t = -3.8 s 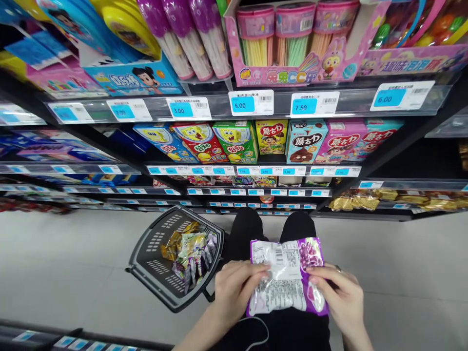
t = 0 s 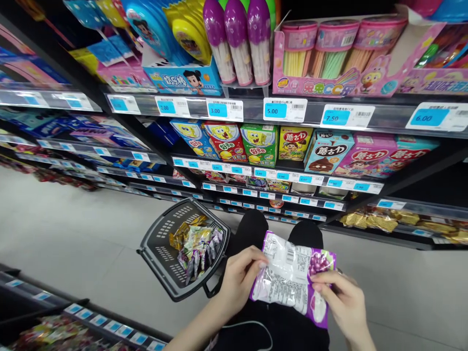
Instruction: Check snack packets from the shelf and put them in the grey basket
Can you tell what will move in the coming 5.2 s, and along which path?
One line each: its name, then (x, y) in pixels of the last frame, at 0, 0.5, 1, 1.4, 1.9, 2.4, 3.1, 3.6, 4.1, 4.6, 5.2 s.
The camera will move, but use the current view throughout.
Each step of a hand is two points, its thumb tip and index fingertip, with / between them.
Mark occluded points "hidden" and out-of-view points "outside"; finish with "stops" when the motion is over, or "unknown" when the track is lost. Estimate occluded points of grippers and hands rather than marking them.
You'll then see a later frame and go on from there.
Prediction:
purple grape candy packet: (292, 278) (301, 285) (299, 285) (299, 291) (290, 302) (295, 316) (284, 273) (276, 276) (262, 279) (226, 290) (166, 284)
left hand: (262, 261)/(267, 267) (269, 268)/(273, 268) (284, 272)/(282, 278) (275, 266)/(268, 284) (267, 272)/(269, 258) (266, 289)/(271, 281) (261, 260)/(260, 233) (259, 288)/(260, 294) (247, 294)/(249, 304) (203, 288)/(216, 283) (155, 289)/(159, 290)
right hand: (313, 283)/(312, 284) (329, 286)/(332, 297) (318, 290)/(318, 289) (321, 296)/(323, 316) (324, 290)/(325, 289) (328, 308)/(335, 299) (303, 261)/(300, 257) (288, 252)/(287, 250) (277, 255)/(280, 257) (258, 302)/(243, 298) (242, 272)/(241, 263)

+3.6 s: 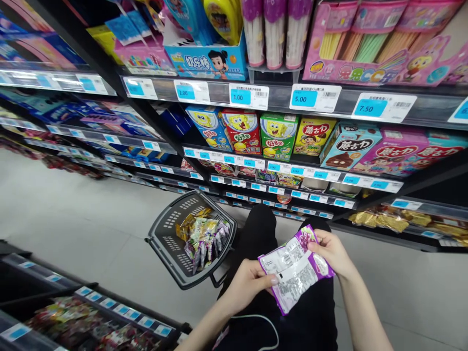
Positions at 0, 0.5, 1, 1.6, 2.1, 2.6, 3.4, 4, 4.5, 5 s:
purple grape candy packet: (295, 268) (283, 271) (250, 279) (176, 271) (185, 259) stops
yellow pineapple candy packet: hidden hidden hidden hidden hidden hidden (293, 270) (311, 267) (307, 270) (307, 276)
left hand: (279, 279)/(278, 286) (267, 285)/(268, 295) (221, 277)/(232, 273) (165, 276)/(169, 277) (187, 274)/(190, 270) (220, 254)/(224, 247) (263, 269)/(269, 233) (288, 276)/(289, 253) (282, 270)/(294, 263) (284, 266)/(283, 279)
right hand: (306, 245)/(303, 243) (296, 248)/(297, 251) (281, 293)/(266, 288) (254, 263)/(252, 255) (302, 263)/(301, 259) (288, 186)/(288, 175) (321, 262)/(307, 267) (332, 278)/(327, 262) (336, 275)/(327, 270) (332, 276)/(328, 281)

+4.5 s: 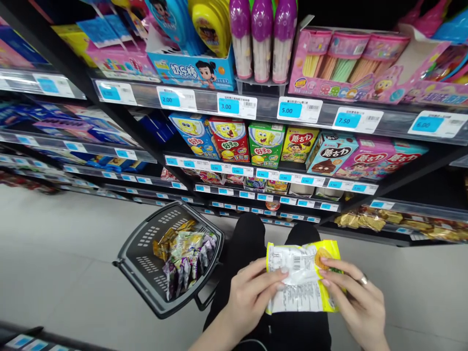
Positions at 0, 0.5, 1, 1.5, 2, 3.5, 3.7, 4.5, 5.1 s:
yellow pineapple candy packet: (302, 278) (304, 284) (299, 287) (296, 288) (290, 287) (259, 276) (174, 281) (165, 282) (167, 287)
left hand: (277, 281)/(289, 272) (279, 276)/(278, 291) (276, 273)/(273, 280) (270, 281)/(280, 293) (260, 272)/(257, 299) (226, 283)/(226, 291) (154, 292)/(158, 294) (161, 295)/(163, 298) (218, 285)/(222, 275)
right hand: (330, 280)/(321, 276) (326, 282)/(323, 287) (326, 275)/(325, 289) (323, 277)/(314, 238) (316, 276)/(305, 269) (269, 270)/(271, 266) unknown

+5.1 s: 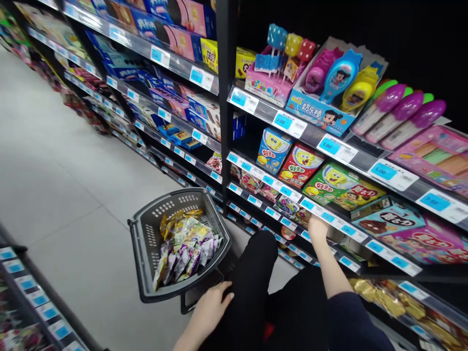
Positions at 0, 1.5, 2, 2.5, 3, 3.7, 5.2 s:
yellow pineapple candy packet: hidden (329, 333) (337, 344) outside outside (336, 334) (319, 323)
left hand: (229, 294)/(232, 285) (326, 340)/(321, 314) (334, 332)/(331, 331) (335, 325)/(323, 288) outside outside (293, 316)/(285, 318)
right hand: (314, 219)/(313, 215) outside/(360, 346) outside outside (371, 330)/(354, 312) (367, 309)/(350, 292) (347, 331)/(347, 317)

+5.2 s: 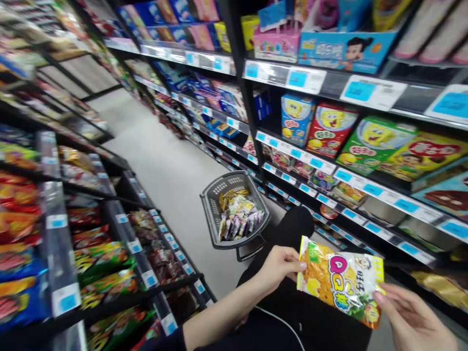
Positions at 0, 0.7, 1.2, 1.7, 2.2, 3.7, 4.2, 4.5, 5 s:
yellow pineapple candy packet: (340, 283) (208, 216) (217, 226) (222, 225) stops
left hand: (307, 267)/(301, 269) (202, 222)/(204, 225) (215, 231)/(215, 234) (225, 234)/(225, 235) (257, 243)/(262, 243) (380, 313)/(380, 279) (369, 311)/(384, 298) (370, 307)/(381, 310) (357, 304)/(366, 307)
right hand: (372, 296)/(378, 287) (318, 287)/(318, 281) unknown

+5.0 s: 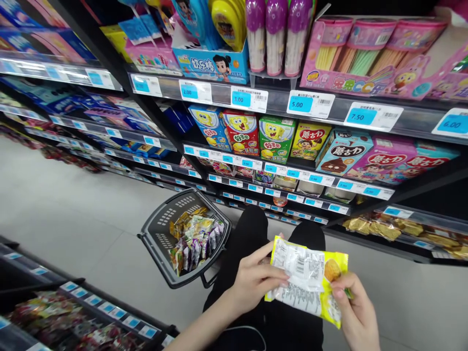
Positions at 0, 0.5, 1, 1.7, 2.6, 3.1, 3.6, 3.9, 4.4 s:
yellow pineapple candy packet: (307, 279) (305, 285) (309, 298) (295, 308) (300, 304) (296, 303) (305, 330) (307, 283) (296, 268)
left hand: (283, 281)/(289, 280) (278, 266)/(277, 271) (283, 286)/(278, 266) (277, 310)/(281, 312) (279, 305)/(277, 313) (268, 306)/(281, 304) (277, 303)/(291, 289) (281, 297)/(279, 263) (279, 282)/(283, 286)
right hand: (336, 289)/(334, 296) (334, 295)/(331, 300) (341, 291)/(352, 286) (315, 281)/(317, 274) (322, 275)/(322, 256) (322, 274)/(316, 268) (349, 332)/(323, 313) (326, 265)/(314, 248) (310, 249)/(306, 247)

